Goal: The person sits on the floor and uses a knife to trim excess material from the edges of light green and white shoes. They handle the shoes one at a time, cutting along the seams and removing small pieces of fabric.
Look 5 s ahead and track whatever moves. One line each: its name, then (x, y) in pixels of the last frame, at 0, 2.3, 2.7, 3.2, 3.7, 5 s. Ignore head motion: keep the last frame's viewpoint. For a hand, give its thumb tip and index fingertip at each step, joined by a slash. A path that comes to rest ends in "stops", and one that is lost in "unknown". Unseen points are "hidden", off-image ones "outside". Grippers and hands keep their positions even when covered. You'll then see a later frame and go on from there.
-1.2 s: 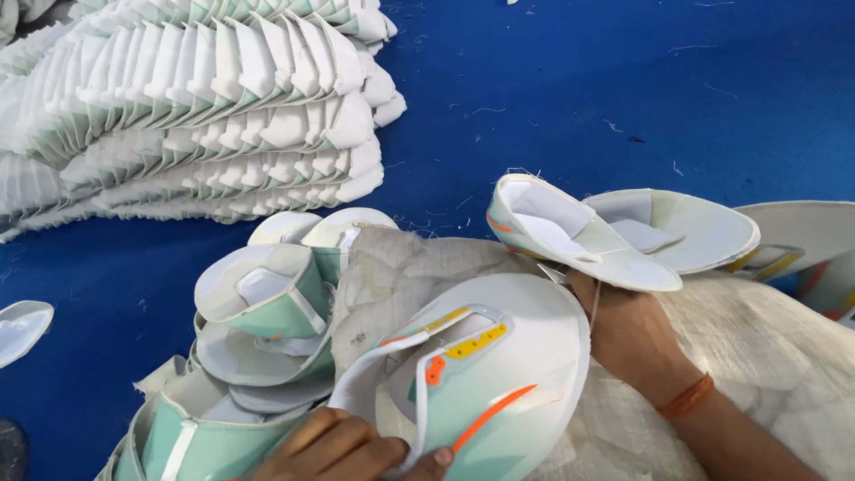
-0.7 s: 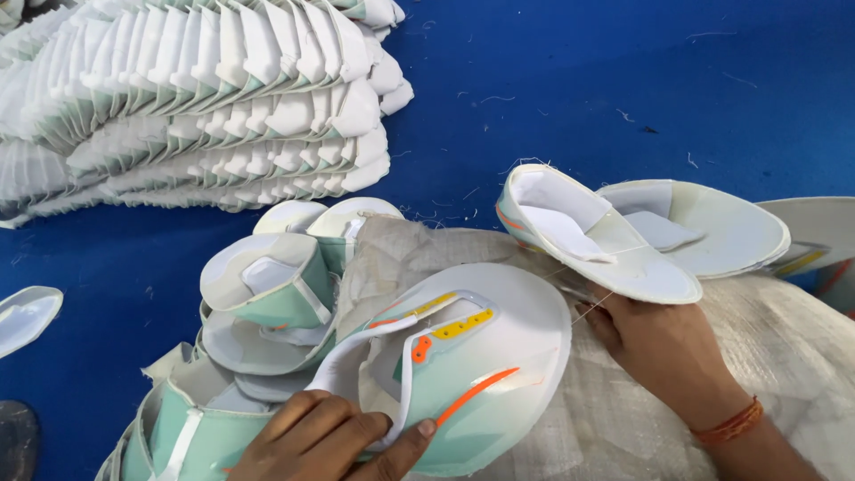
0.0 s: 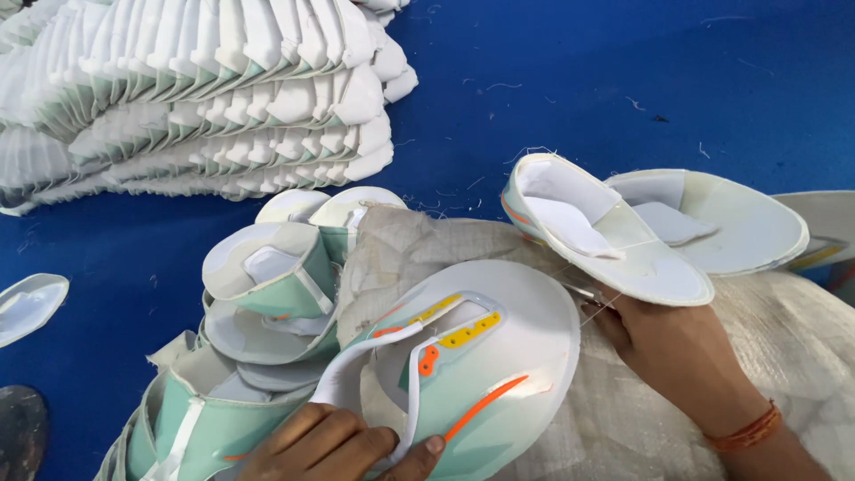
green and white shoe upper: (461, 363) (554, 277) (538, 271) (514, 286) (514, 295) (526, 294)
red-handled thread snips: (585, 294) (706, 299) (690, 248) (636, 281) (614, 278) (602, 279)
green and white shoe upper: (601, 231) (604, 210) (603, 127) stops
left hand: (416, 443)/(434, 444) outside/(611, 351) (572, 319)/(584, 237) (524, 288)/(531, 239) (499, 304)/(496, 303) (506, 208)/(513, 203)
right hand: (591, 318)/(594, 280) (664, 324)/(634, 262) (674, 247)/(667, 266) (613, 275)/(629, 248) (586, 290)/(606, 269) (591, 293)/(609, 273)

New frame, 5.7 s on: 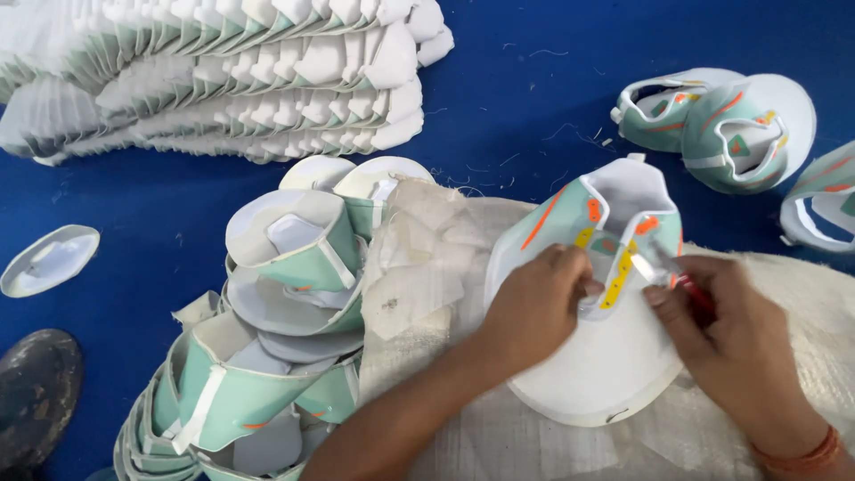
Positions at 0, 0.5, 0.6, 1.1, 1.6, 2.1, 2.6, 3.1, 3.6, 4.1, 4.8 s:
green and white shoe upper: (590, 291) (595, 285) (593, 286) (595, 285) (593, 284) (594, 286) (587, 282) (569, 273) (584, 277) (599, 292) (600, 301)
red-handled thread snips: (675, 282) (654, 322) (656, 326) (610, 320) (604, 315) (594, 327) (584, 327) (627, 259) (644, 266) (635, 270) (641, 261)
left hand: (578, 289)/(573, 282) (584, 317)/(589, 295) (577, 312)/(585, 300) (536, 278)/(538, 281) (558, 304)/(551, 293) (521, 254)/(529, 236) (577, 242)/(569, 241) (576, 240)/(568, 240) (558, 219)/(536, 161) (576, 237)/(578, 202) (586, 248)/(584, 198)
right hand: (660, 285)/(697, 263) (640, 335)/(682, 318) (640, 343)/(682, 326) (613, 342)/(644, 332) (591, 342)/(624, 314) (585, 344)/(615, 320) (575, 348)/(606, 318) (621, 276)/(647, 258) (626, 278)/(659, 262) (621, 289)/(654, 266) (629, 281)/(651, 264)

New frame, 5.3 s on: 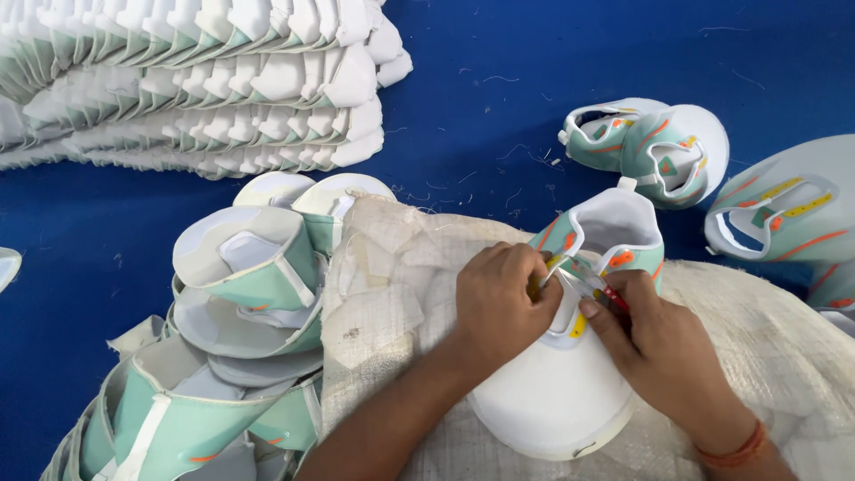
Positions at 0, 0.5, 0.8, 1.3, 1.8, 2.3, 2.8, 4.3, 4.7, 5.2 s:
green and white shoe upper: (564, 321) (565, 322) (567, 322) (564, 323) (573, 325) (631, 343) (669, 236) (588, 275) (598, 279) (598, 279)
red-handled thread snips: (597, 286) (600, 291) (588, 280) (593, 276) (672, 254) (768, 288) (749, 316) (617, 316) (620, 318) (612, 330)
left hand: (553, 275)/(536, 271) (555, 283)/(550, 289) (555, 288)/(548, 297) (546, 274)/(542, 289) (540, 280)/(540, 285) (584, 307)/(591, 296) (634, 336)/(614, 263) (557, 304)/(567, 301) (557, 292)/(560, 285) (586, 327)/(590, 307)
right hand: (589, 306)/(614, 285) (586, 305)/(613, 294) (595, 302)/(610, 294) (593, 300)/(610, 294) (648, 286)/(647, 276) (760, 301)/(694, 287) (688, 316)/(700, 298) (611, 335)/(656, 305) (597, 338)/(635, 303) (605, 355)/(635, 324)

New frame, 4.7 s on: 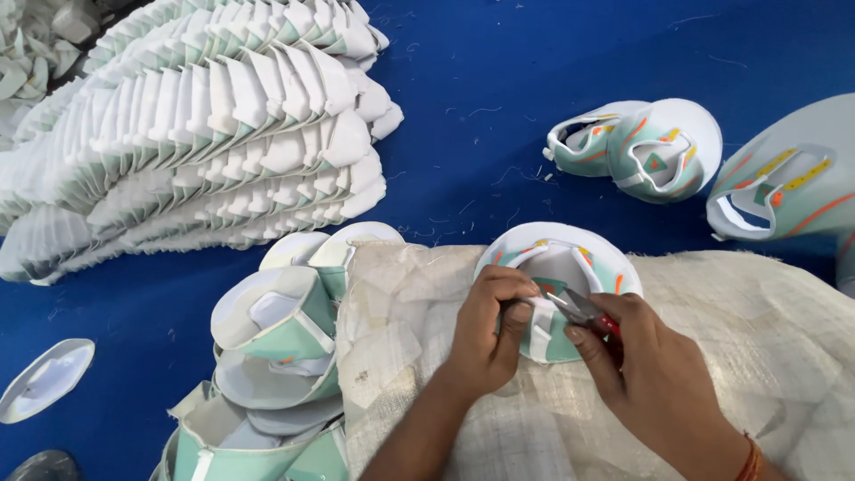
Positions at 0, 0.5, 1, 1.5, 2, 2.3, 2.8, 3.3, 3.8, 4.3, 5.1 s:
green and white shoe upper: (558, 283) (555, 284) (557, 282) (554, 282) (547, 284) (607, 217) (543, 273) (522, 260) (532, 267) (531, 276) (528, 263)
red-handled thread snips: (590, 317) (593, 329) (581, 331) (622, 313) (624, 314) (715, 281) (679, 298) (666, 283) (645, 285) (626, 296) (587, 323)
left hand: (523, 303)/(523, 295) (553, 332)/(549, 312) (531, 318)/(537, 312) (521, 308)/(530, 300) (543, 327)/(553, 273) (543, 301)/(512, 266) (537, 301)/(526, 297) (533, 292)/(530, 300) (566, 326)/(547, 275) (586, 317)/(573, 304) (540, 318)/(538, 299)
right hand: (572, 340)/(602, 300) (590, 355)/(615, 319) (575, 364)/(601, 325) (595, 336)/(621, 304) (574, 336)/(607, 273) (645, 287)/(675, 264) (645, 326)/(629, 293) (611, 305)/(642, 286) (614, 301)/(658, 269) (596, 307)/(619, 291) (578, 347)/(607, 308)

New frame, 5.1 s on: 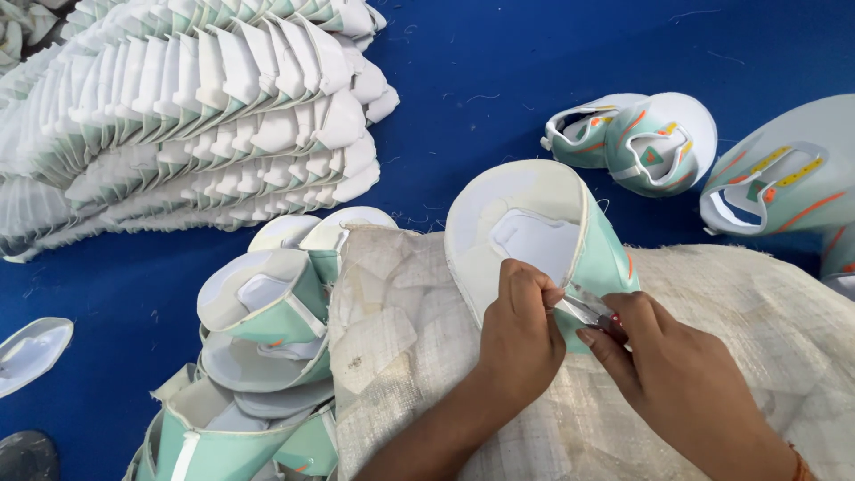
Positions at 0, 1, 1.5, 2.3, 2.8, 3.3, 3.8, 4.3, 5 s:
green and white shoe upper: (537, 251) (539, 249) (537, 250) (571, 229) (542, 238) (537, 245) (533, 243) (529, 247) (556, 253)
red-handled thread snips: (594, 314) (594, 323) (597, 296) (669, 283) (625, 311) (632, 300) (618, 307) (614, 309) (607, 335)
left hand: (546, 307)/(546, 288) (549, 300)/(545, 289) (547, 301)/(546, 290) (571, 327)/(563, 308) (529, 278)/(524, 283) (498, 263)/(503, 283) (545, 299)/(484, 310) (547, 322)/(494, 316) (547, 283)/(511, 249)
right hand: (585, 338)/(615, 300) (594, 347)/(624, 317) (596, 321)/(618, 309) (638, 277)/(663, 266) (570, 335)/(609, 307) (589, 320)/(613, 296) (579, 320)/(594, 307) (574, 326)/(595, 310) (556, 347)/(597, 335)

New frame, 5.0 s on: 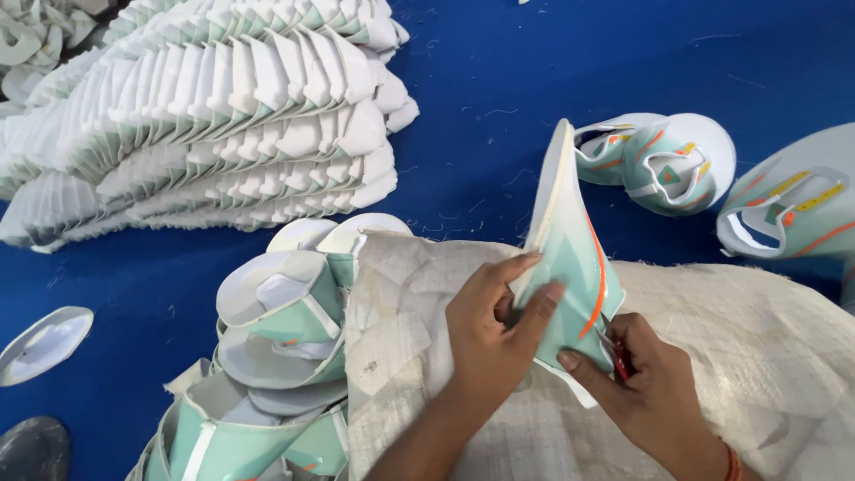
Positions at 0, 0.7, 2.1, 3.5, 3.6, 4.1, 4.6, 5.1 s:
green and white shoe upper: (568, 267) (566, 247) (550, 247) (552, 240) (555, 243) (568, 251) (590, 265) (589, 268)
red-handled thread snips: (615, 350) (616, 336) (645, 281) (596, 319) (609, 304) (665, 287) (730, 253) (778, 268)
left hand: (560, 294)/(526, 260) (540, 308)/(543, 315) (546, 288)/(540, 270) (555, 313)/(554, 310) (550, 304)/(550, 306) (476, 255)/(481, 256) (544, 336)/(560, 296) (566, 350)/(570, 346)
right hand: (563, 360)/(604, 349) (605, 354)/(639, 318) (639, 307)/(644, 299) (597, 340)/(631, 333) (608, 334)/(633, 330) (627, 305)/(646, 281) (712, 269)/(675, 257) (790, 274)/(724, 244)

